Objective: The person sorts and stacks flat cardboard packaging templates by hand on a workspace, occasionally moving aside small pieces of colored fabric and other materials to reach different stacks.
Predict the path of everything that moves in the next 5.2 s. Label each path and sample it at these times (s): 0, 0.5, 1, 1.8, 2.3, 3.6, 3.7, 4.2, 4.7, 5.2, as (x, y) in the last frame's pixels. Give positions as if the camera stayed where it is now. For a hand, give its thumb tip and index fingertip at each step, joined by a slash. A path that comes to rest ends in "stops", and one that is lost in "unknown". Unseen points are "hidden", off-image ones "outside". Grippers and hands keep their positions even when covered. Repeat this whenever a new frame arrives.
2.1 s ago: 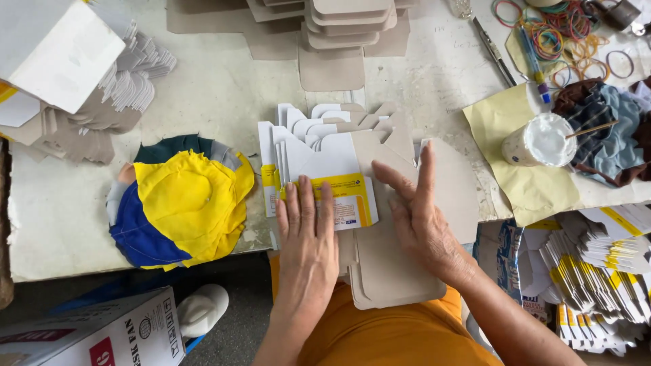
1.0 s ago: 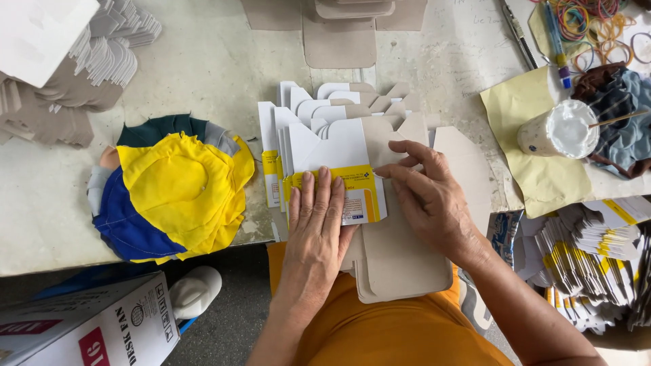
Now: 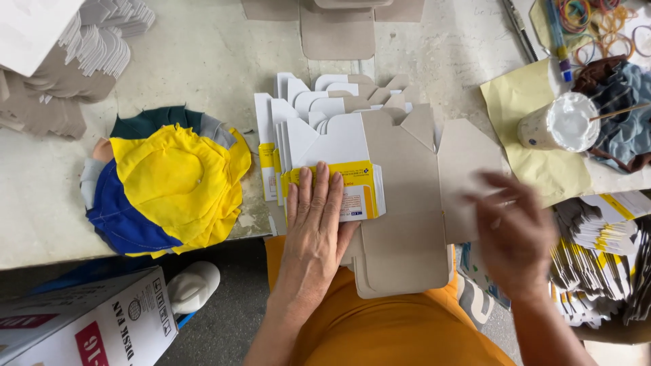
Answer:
yellow, blue and green fabric pad: (167, 183) (167, 183) (167, 183) (264, 236) (138, 185) stops
yellow-and-white cardboard box template: (374, 188) (370, 191) (363, 188) (366, 186) (355, 169) hidden hidden hidden hidden hidden
yellow-and-white cardboard box template: hidden hidden hidden hidden hidden (356, 174) (356, 176) (375, 166) (375, 174) (385, 193)
left hand: (355, 222)/(336, 179) (356, 224)/(339, 183) (247, 189)/(233, 153) (303, 272)/(323, 237) (370, 202)/(367, 153) (352, 213)/(346, 212) (343, 218)/(337, 215) (340, 198)/(329, 153) (352, 207)/(338, 167) (356, 219)/(344, 178)
right hand: (472, 211)/(466, 193) (400, 211)/(455, 136) (383, 194)/(396, 148) (382, 190)/(404, 138) (380, 174)/(410, 116) (375, 205)/(393, 144) (371, 203)/(383, 151) (391, 190)/(431, 127) (369, 207)/(408, 134) (520, 166)/(521, 137)

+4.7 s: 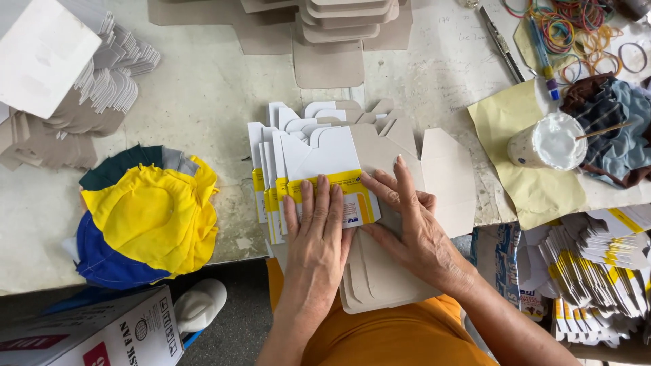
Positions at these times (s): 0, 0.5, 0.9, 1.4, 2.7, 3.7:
yellow-and-white cardboard box template: (371, 197) (383, 214) (383, 220) (375, 211) (376, 213) (370, 210)
left hand: (352, 229)/(336, 191) (356, 240)/(342, 201) (357, 244)/(342, 205) (359, 242)/(342, 205) (360, 247)/(342, 209) (355, 239)/(344, 212)
right hand: (368, 229)/(400, 161) (512, 185)/(510, 158) (603, 168)/(581, 140) (395, 204)/(375, 187) (444, 191)/(479, 142) (440, 209)/(510, 125)

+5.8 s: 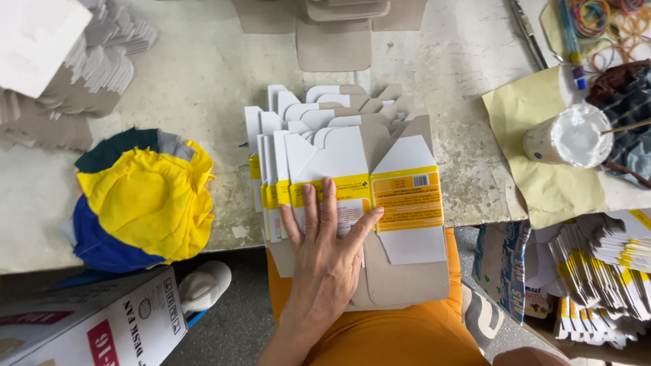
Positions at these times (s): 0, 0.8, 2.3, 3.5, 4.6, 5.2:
stack of folded yellow-and-white cartons: (341, 183) (341, 183) (343, 211) (401, 153) (444, 133) (397, 133)
yellow-and-white cardboard box template: (368, 203) (362, 202) (350, 208) hidden hidden hidden
left hand: (360, 241)/(375, 211) (344, 237)/(343, 200) (290, 220)/(234, 181) (357, 288)/(287, 220) (455, 154)/outside (345, 89)/(333, 18)
right hand: outside/(534, 361) (384, 213)/(407, 167) (376, 211)/(446, 146) (436, 104)/(442, 67) (414, 102)/outside (371, 115)/outside

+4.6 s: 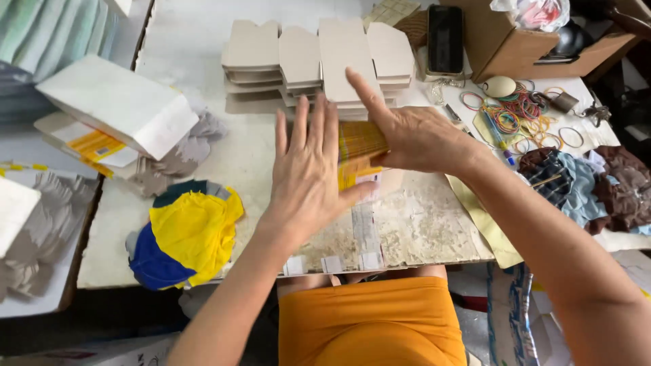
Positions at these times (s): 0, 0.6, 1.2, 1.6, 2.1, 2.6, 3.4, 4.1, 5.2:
stack of folded yellow-and-white cartons: (354, 158) (352, 168) (355, 216) (358, 245) stops
yellow-and-white cardboard box template: hidden hidden hidden hidden hidden (320, 83) (346, 206) (357, 248) (365, 243)
left hand: (379, 180)/(322, 100) (337, 168)/(329, 137) (311, 215)/(275, 185) (334, 229)/(313, 189) (355, 241)/(339, 206) (376, 260)/(360, 219) (372, 257)/(353, 227) (325, 281)/(322, 275) (355, 270)/(339, 236)
right hand: (371, 170)/(356, 80) (351, 180)/(344, 87) (384, 208)/(414, 150) (381, 240)/(420, 195) (379, 246)/(374, 211) (350, 126)/(350, 52) (421, 241)/(380, 206) (362, 257)/(357, 215) (360, 269)/(374, 198)

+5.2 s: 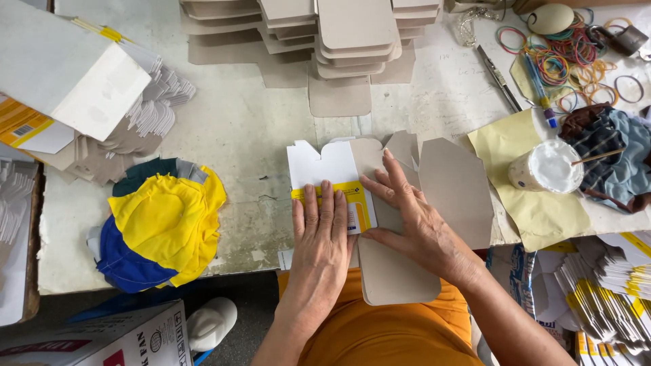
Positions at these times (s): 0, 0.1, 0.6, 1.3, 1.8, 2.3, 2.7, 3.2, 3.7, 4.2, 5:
yellow-and-white cardboard box template: (371, 206) (371, 205) (371, 207) (393, 222) (386, 214) (387, 214) (386, 215) (386, 215) (376, 212) (370, 214) (369, 215)
left hand: (356, 234)/(338, 196) (356, 234)/(338, 196) (351, 235)/(343, 194) (370, 250)/(366, 209) (374, 244)/(357, 203) (376, 245)/(357, 204) (377, 247)/(358, 205) (375, 247)/(354, 205) (365, 241)/(350, 203) (366, 248)/(346, 202) (349, 239)/(347, 203)
right hand: (364, 236)/(387, 153) (364, 235)/(386, 153) (367, 236)/(388, 151) (607, 193)/(558, 174) (402, 212)/(391, 197) (405, 201)/(392, 192) (400, 200)/(385, 191) (425, 249)/(405, 247) (478, 227)/(534, 132) (391, 213)/(404, 171) (390, 245)/(395, 187)

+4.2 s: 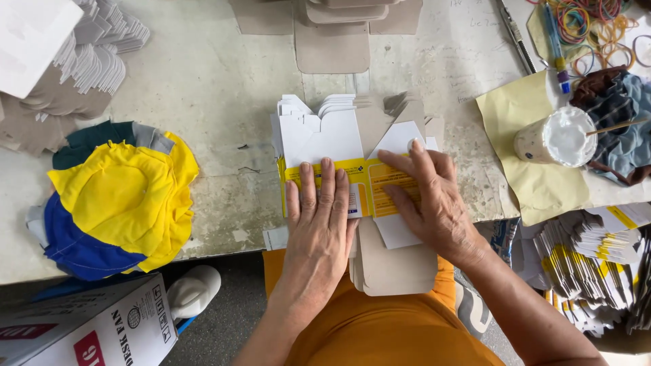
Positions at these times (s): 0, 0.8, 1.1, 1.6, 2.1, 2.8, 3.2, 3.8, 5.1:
yellow-and-white cardboard box template: hidden hidden hidden hidden hidden outside (351, 183) (354, 177) (373, 170)
left hand: (359, 225)/(339, 174) (340, 216)/(341, 175) (339, 216)/(341, 171) (344, 215)/(341, 174) (340, 215)/(369, 189) (341, 213)/(368, 188) (340, 216)/(346, 202) (307, 238)/(315, 230) (346, 202)/(325, 162)
right hand: (389, 187)/(415, 142) (385, 223)/(401, 160) (402, 259)/(388, 184) (394, 211)/(399, 159) (394, 184)/(403, 122) outside (443, 278)/(402, 235) (366, 207)/(381, 158) (388, 159)/(376, 143)

